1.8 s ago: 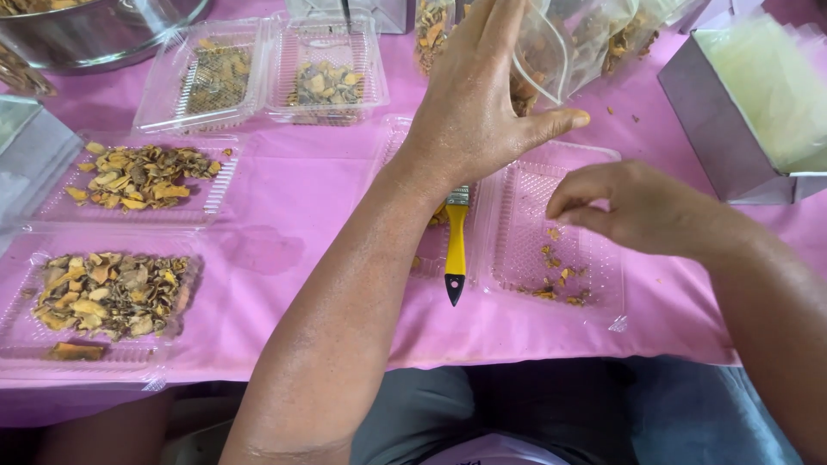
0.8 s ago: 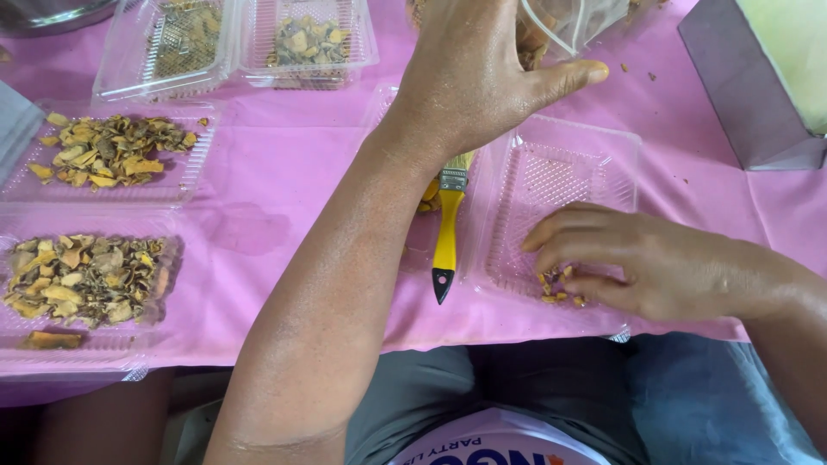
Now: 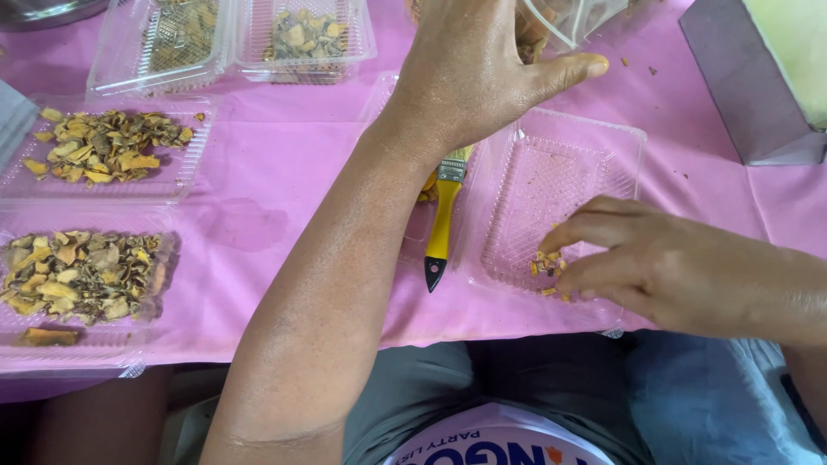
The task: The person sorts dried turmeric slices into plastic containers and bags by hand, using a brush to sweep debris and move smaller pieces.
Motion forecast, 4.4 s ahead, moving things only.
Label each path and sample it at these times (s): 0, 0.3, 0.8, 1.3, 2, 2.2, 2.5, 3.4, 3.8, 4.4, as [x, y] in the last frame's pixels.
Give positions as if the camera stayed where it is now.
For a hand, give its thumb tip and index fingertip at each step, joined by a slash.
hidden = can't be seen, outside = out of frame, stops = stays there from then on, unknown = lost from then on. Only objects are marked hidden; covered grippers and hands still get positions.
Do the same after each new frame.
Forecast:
clear zip bag of turmeric slices: [553, 23] [553, 18] [557, 20] [555, 23] [559, 27] [559, 25] [558, 21] outside [569, 7] outside
small turmeric crumbs: [548, 269] [547, 266] [550, 258] [559, 260] [571, 250] [571, 250] [571, 250] [575, 241] [562, 242] [555, 247]
left hand: [605, 67]/[503, 76] [605, 71]/[502, 74] [612, 71]/[501, 73] [612, 69]/[508, 78] [611, 72]/[515, 81] [612, 74]/[510, 79] [613, 73]/[516, 76] [598, 81]/outside [587, 104]/outside [587, 104]/outside
right hand: [576, 284]/[560, 296] [561, 297]/[553, 307] [574, 256]/[554, 267] [604, 271]/[611, 291] [608, 244]/[613, 258] [621, 258]/[624, 283] [600, 245]/[598, 253] [595, 244]/[559, 239] [608, 261]/[526, 258] [576, 254]/[544, 253]

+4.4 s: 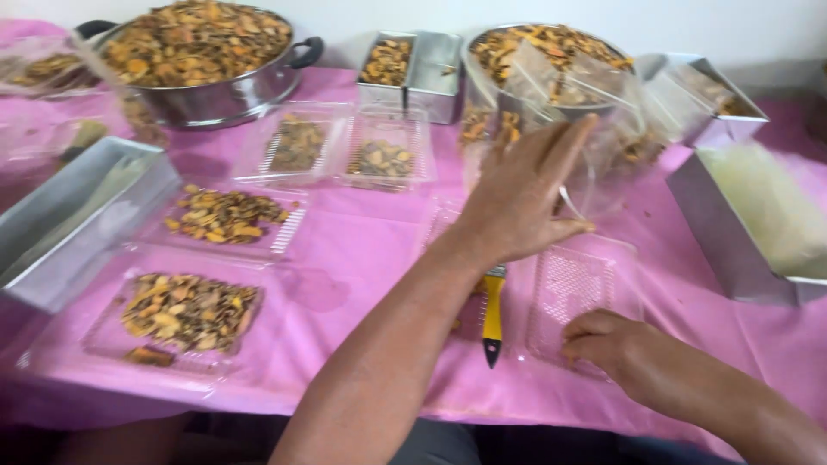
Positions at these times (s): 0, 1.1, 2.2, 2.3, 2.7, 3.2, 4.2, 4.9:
clear zip bag of turmeric slices: [584, 171] [557, 168] [565, 195] [563, 199] [560, 206] [561, 206] [583, 190] [577, 186]
small turmeric crumbs: [571, 351] hidden [586, 343] [585, 344] [584, 354] hidden hidden hidden
left hand: [596, 242]/[599, 115] [586, 183]/[576, 94] [620, 224]/[574, 179] [620, 226]/[525, 224] [617, 229]/[547, 222] [620, 236]/[553, 219] [616, 255]/[593, 129] [618, 242]/[589, 121]
right hand: [590, 362]/[562, 358] [589, 355]/[574, 362] [672, 270]/[677, 256] [594, 351]/[577, 336] [600, 371]/[564, 377] [617, 329]/[610, 339] [703, 166]/[695, 161] [570, 335]/[572, 344]

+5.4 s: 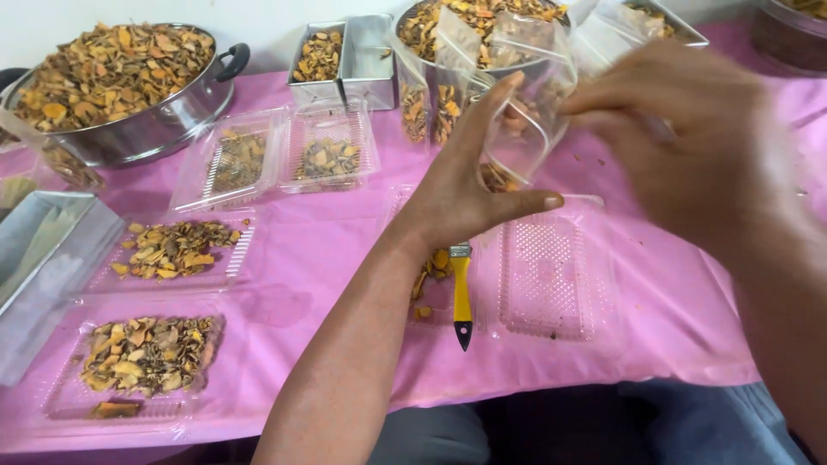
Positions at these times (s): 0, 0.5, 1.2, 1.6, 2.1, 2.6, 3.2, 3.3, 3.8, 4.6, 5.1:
clear zip bag of turmeric slices: [517, 136] [514, 133] [591, 136] [557, 131] [583, 126] [595, 115] [584, 121] [579, 128] [560, 151] [549, 184] [549, 201]
left hand: [556, 202]/[514, 76] [556, 181]/[499, 60] [516, 126]/[532, 87] [478, 108]/[522, 66] [530, 143]/[543, 97] [538, 157]/[538, 138] [539, 155]/[537, 141] [534, 149]/[533, 135] [533, 145]/[540, 126] [549, 157]/[549, 134] [554, 159]/[558, 147]
right hand: [582, 95]/[571, 108] [551, 138]/[540, 116] [595, 52]/[568, 7] [591, 100]/[587, 72] [636, 99]/[615, 92] [648, 94]/[632, 78] [639, 96]/[622, 94] [642, 97]/[623, 83] [598, 129]/[594, 154] [579, 150]/[577, 134] [580, 161]/[578, 143]

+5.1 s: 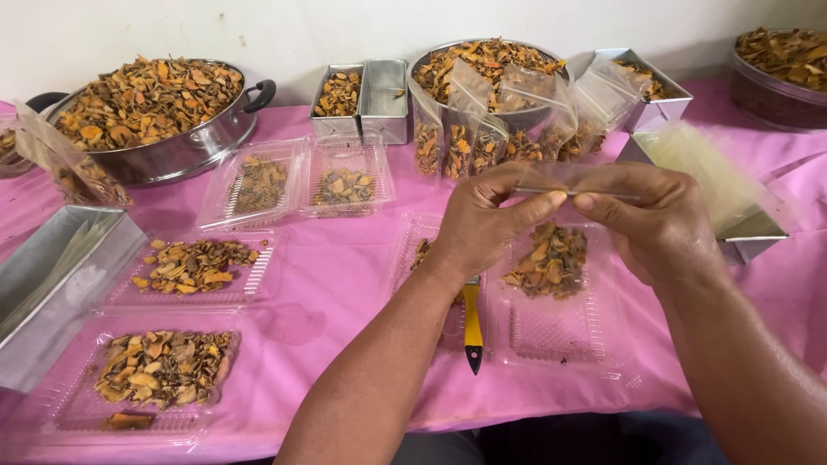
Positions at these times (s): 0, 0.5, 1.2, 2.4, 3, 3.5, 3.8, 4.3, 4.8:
clear zip bag of turmeric slices: [550, 238] [551, 233] [551, 214] [548, 176] [519, 138] [523, 131] [529, 156] [548, 158] [556, 189]
left hand: [555, 200]/[559, 189] [556, 201]/[558, 191] [534, 176]/[545, 161] [526, 178]/[544, 146] [463, 143]/[483, 110] [522, 165]/[524, 143] [567, 225]/[571, 208] [567, 282]/[585, 199] [569, 306]/[586, 169]
right hand: [579, 203]/[576, 187] [574, 203]/[573, 192] [603, 190]/[605, 178] [623, 138]/[618, 116] [584, 204]/[583, 203] [583, 199]/[584, 201] [585, 205]/[584, 210] [591, 220]/[585, 228] [582, 235]/[577, 239]

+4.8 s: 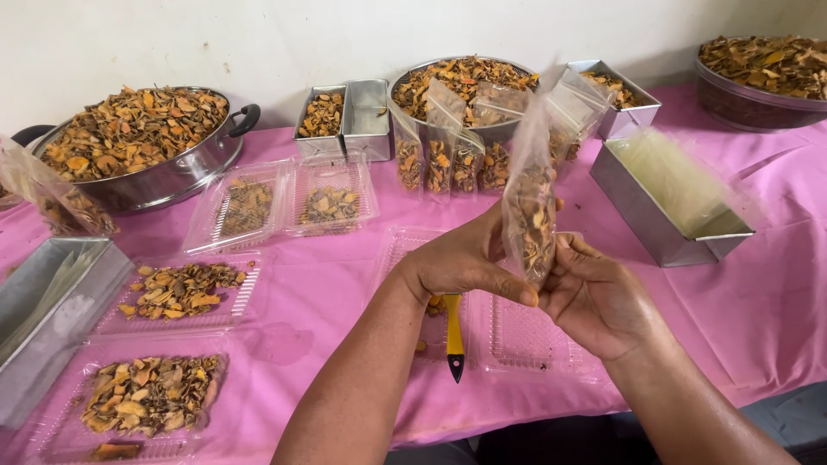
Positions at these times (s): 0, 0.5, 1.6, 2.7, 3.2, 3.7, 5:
clear zip bag of turmeric slices: [531, 200] [551, 196] [555, 183] [598, 187] [625, 141] [628, 135] [588, 141]
left hand: [546, 315]/[557, 180] [551, 304]/[555, 180] [516, 201]/[522, 181] [524, 205]/[528, 168] [513, 218]/[521, 178] [513, 231]/[524, 205] [490, 236]/[503, 214]
right hand: [561, 243]/[557, 247] [562, 246]/[560, 245] [589, 207]/[561, 191] [616, 189]/[610, 184] [636, 143]/[625, 132] [642, 129]/[636, 121] [593, 169]/[615, 149]

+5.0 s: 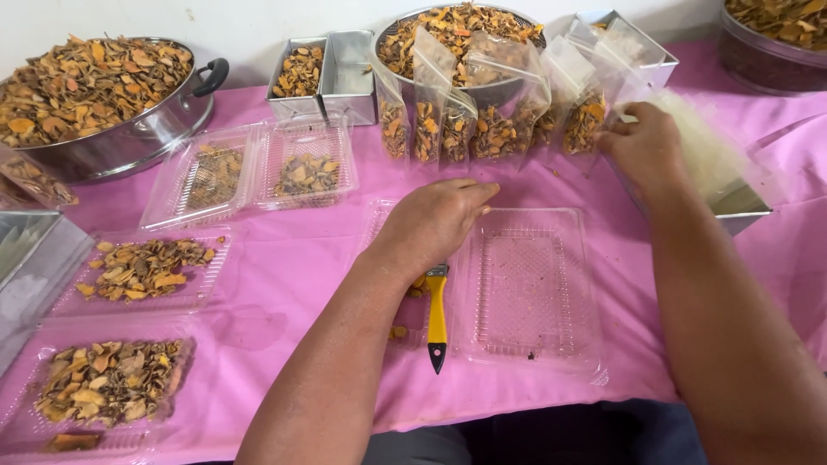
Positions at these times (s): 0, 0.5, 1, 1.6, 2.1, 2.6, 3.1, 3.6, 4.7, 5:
clear plastic clamshell container: [468, 284] [468, 284] [468, 284] [453, 277] [507, 295] [513, 313] [520, 319] stops
yellow-handled paintbrush: [437, 300] [437, 300] [437, 300] [437, 300] [502, 344] [503, 357] [506, 272] [475, 340] [529, 342] [596, 326]
pile of dried turmeric slices: [413, 287] [413, 287] [413, 287] [413, 287] [413, 287] [413, 287] [442, 342] [451, 362] [451, 373] [451, 373]
left hand: [480, 212]/[496, 186] [386, 198]/[420, 171] [344, 410]/[373, 378] [339, 361]/[353, 339] [438, 436]/[459, 420] [452, 435]/[436, 409] [453, 426]/[436, 395] [450, 426]/[430, 398] [449, 424]/[423, 387] [433, 433]/[420, 388]

